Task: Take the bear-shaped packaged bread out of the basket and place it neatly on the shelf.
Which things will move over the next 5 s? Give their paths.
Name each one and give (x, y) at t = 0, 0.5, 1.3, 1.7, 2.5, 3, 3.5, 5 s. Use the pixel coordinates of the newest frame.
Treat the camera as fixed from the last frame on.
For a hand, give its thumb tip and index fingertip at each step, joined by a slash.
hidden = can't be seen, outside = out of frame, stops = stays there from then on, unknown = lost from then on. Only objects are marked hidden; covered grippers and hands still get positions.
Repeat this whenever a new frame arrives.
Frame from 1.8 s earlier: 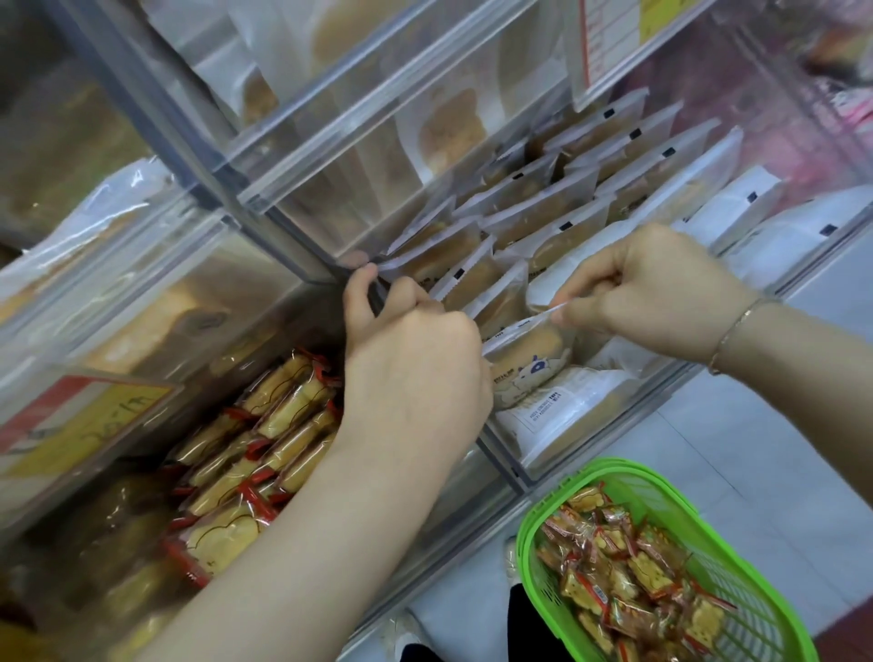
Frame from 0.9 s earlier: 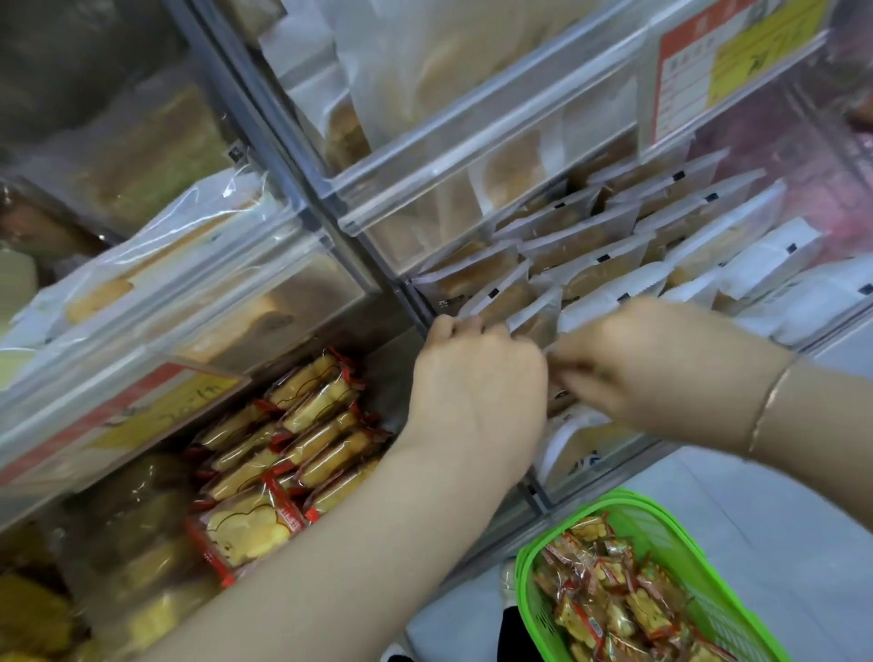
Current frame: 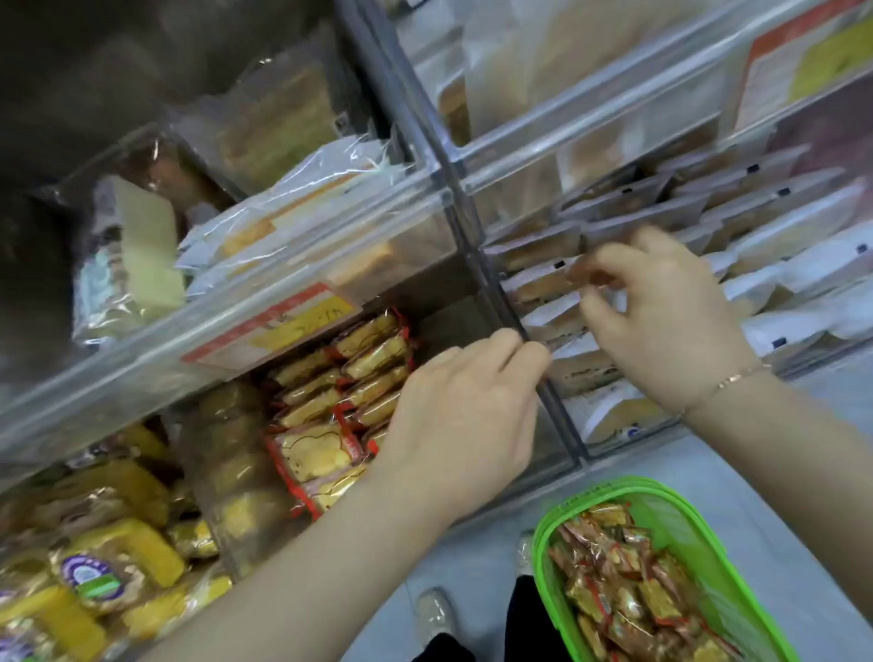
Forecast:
small stack of bear bread packets: (315, 456) (346, 502) (353, 450) (406, 349) (438, 325) (439, 323) (439, 320) hidden
left hand: (518, 391)/(530, 385) (321, 469)/(313, 405) (348, 393)/(391, 404) (437, 373)/(403, 289) (402, 346)/(403, 311) unknown
right hand: (585, 288)/(576, 278) (355, 479)/(374, 435) (386, 437)/(386, 389) (405, 360)/(435, 345) (437, 296)/(447, 309) unknown

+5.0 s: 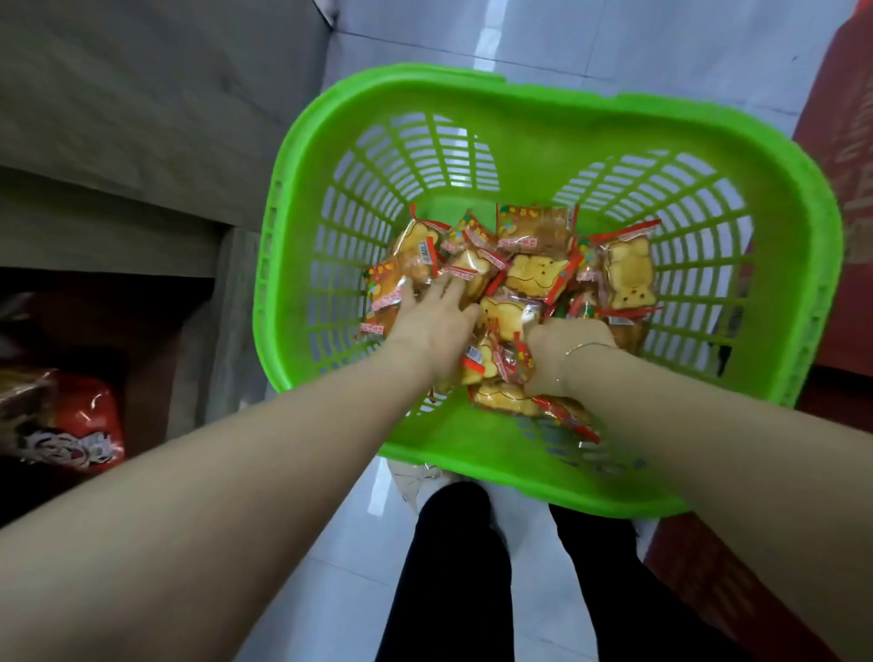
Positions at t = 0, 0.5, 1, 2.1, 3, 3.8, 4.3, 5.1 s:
handful of bear bread packets: (548, 358) (529, 284) (535, 283) hidden hidden hidden hidden hidden
handful of bear bread packets: (439, 293) (441, 283) (442, 273) hidden hidden hidden hidden hidden
right hand: (521, 379)/(534, 340) (510, 306)/(537, 250) (500, 292)/(547, 247) unknown

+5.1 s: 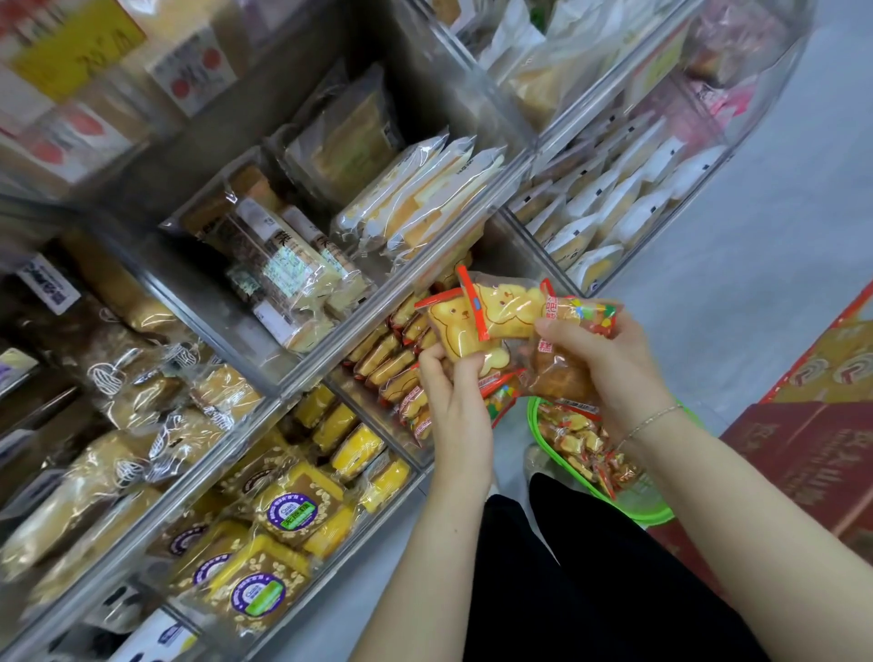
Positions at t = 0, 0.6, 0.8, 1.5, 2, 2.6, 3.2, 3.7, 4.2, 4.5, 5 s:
handful of bear bread packets: (546, 334) (524, 354) (526, 348) (476, 336) (473, 331) (459, 314) (458, 277) stops
handful of bear bread packets: (467, 338) (454, 350) (454, 345) (448, 341) (445, 339) (432, 340) (416, 329) (437, 325) (490, 310) (488, 303) (478, 302)
bear bread packet with red edges: hidden hidden hidden hidden hidden (401, 380) (401, 380) (401, 380) (401, 380) (408, 381) (421, 381)
left hand: (487, 351)/(478, 340) (471, 362)/(469, 353) (471, 353)/(475, 351) (426, 335)/(418, 336) (447, 303)/(431, 310) (435, 310)/(426, 317) (414, 308)/(405, 308) (433, 303)/(420, 302) (488, 316)/(464, 297) (444, 335)/(431, 313) (445, 371)/(395, 345)
right hand: (530, 329)/(559, 302) (492, 364)/(516, 340) (504, 341)/(497, 332) (456, 330)/(458, 313) (449, 318)/(441, 319) (464, 306)/(454, 288) (480, 289)/(455, 260) (473, 297)/(453, 264) (490, 333)/(484, 300) (488, 296)/(471, 282) (501, 295)/(474, 273)

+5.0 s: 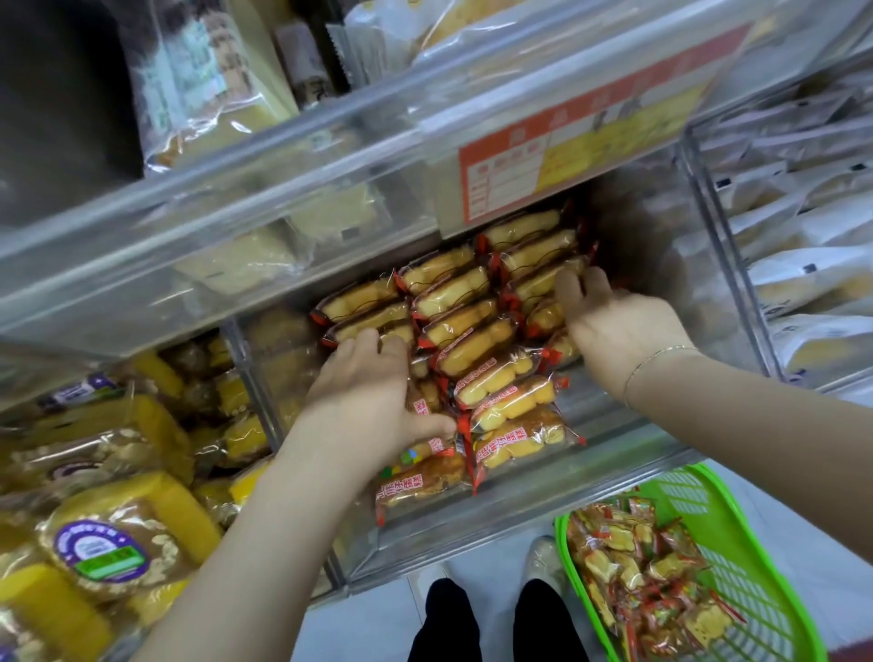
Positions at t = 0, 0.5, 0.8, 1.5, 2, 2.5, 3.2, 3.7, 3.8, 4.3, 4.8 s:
handful of bear bread packets: (559, 332) (569, 333) (575, 334) (590, 337) stops
bear bread packet with red edges: (416, 423) (555, 346) (624, 335) (635, 384) (640, 381) (639, 359) (599, 356) (623, 352) (622, 350) (601, 354) hidden
left hand: (465, 420)/(407, 346) (511, 323)/(513, 325) (555, 363)/(574, 315) (581, 407)/(557, 364) (596, 406)/(636, 355) (645, 390)/(615, 359) (569, 410)/(583, 361) (546, 398)/(573, 351) (552, 358)/(572, 317) (562, 312)/(605, 271) (730, 419)/(773, 412)
right hand: (605, 333)/(575, 282) (594, 299)/(584, 306) (641, 340)/(608, 309) (627, 394)/(625, 376) (668, 398)/(632, 331) (667, 363)/(668, 366) (582, 350)/(587, 344) (611, 373)/(639, 361) (590, 366)/(643, 366) (573, 348)/(630, 355) (833, 449)/(825, 427)

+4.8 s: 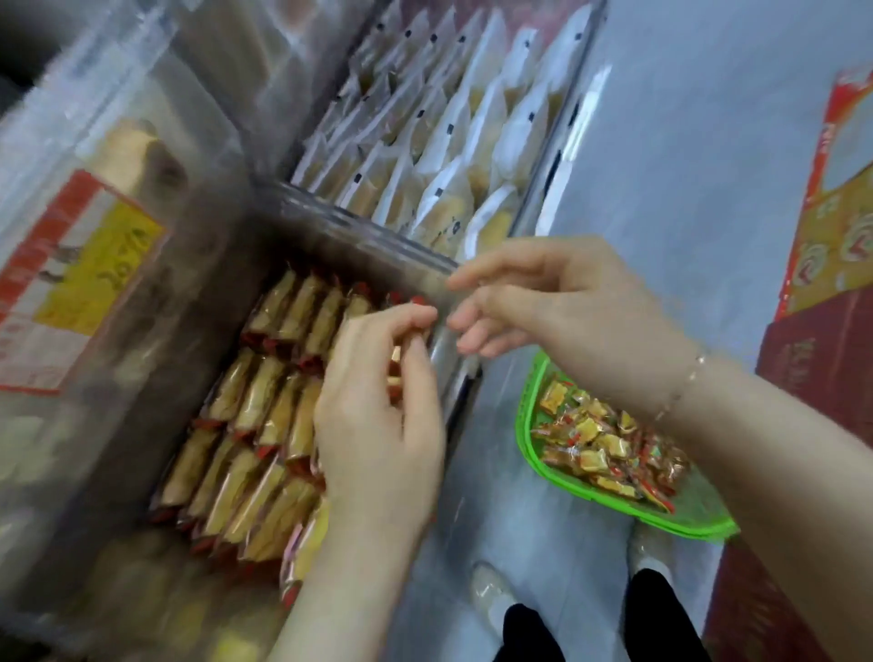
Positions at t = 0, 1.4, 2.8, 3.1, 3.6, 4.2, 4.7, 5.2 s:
bear bread packets with red edges: hidden (636, 401) (719, 369) (820, 287) (428, 453) (398, 340) (367, 262) (383, 272)
bear bread packet with red edges: hidden hidden (702, 343) (829, 228) (20, 536) (197, 412) (345, 370) (384, 346)
bear bread packet with red edges: hidden (604, 405) (647, 382) (720, 372) hidden (235, 525) stops
bear bread packet with red edges: hidden hidden (635, 352) (691, 291) hidden hidden (204, 519) (204, 519)
left hand: (412, 337)/(432, 310) (589, 408)/(584, 396) (634, 377)/(624, 365) (712, 400)/(663, 350) outside/(125, 543) (273, 497)/(163, 457) (403, 393)/(349, 394) (422, 362)/(382, 333)
right hand: (481, 301)/(446, 300) (623, 416)/(643, 392) (712, 353)/(717, 352) (821, 267)/(785, 262) (400, 466)/(369, 417) (376, 386)/(356, 299) (356, 308)/(334, 233) (325, 272)/(344, 229)

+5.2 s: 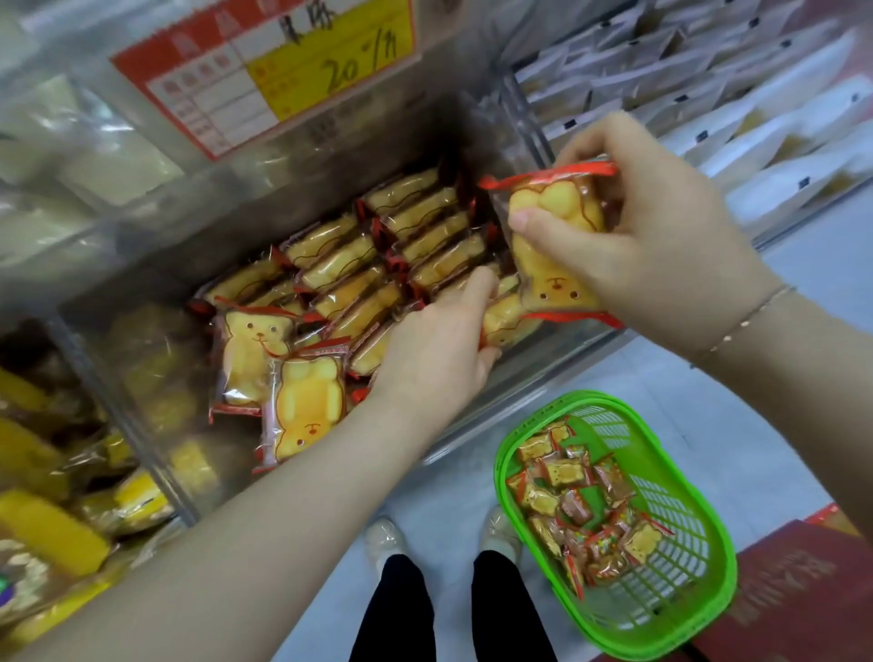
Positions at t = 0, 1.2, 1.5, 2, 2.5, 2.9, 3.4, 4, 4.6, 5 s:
bear bread packets with red edges: (559, 246) (553, 270) (558, 260) (540, 225) (367, 196) (391, 158) (386, 157) (366, 155) stops
bear bread packet with red edges: (505, 317) (492, 336) (469, 344) stops
bear bread packet with red edges: (306, 407) (306, 407) (306, 407) (306, 407) (306, 407) (306, 407) (306, 407) (261, 423) (333, 223) (381, 176)
left hand: (502, 344)/(489, 292) (503, 326)/(504, 268) (490, 297)/(493, 274) (478, 282)/(471, 244) (399, 232)/(392, 209) (402, 182)/(360, 152) (376, 181)/(331, 186) (290, 353)/(325, 327) (367, 251)/(325, 216) (405, 205)/(348, 197)
right hand: (507, 207)/(553, 175) (587, 297)/(608, 264) (590, 285)/(612, 247) (573, 256)/(597, 209) (439, 201)/(438, 143) (437, 266)/(429, 194) (425, 206)/(421, 184) (314, 382)/(346, 351) (421, 247)/(433, 228) (432, 197)/(443, 158)

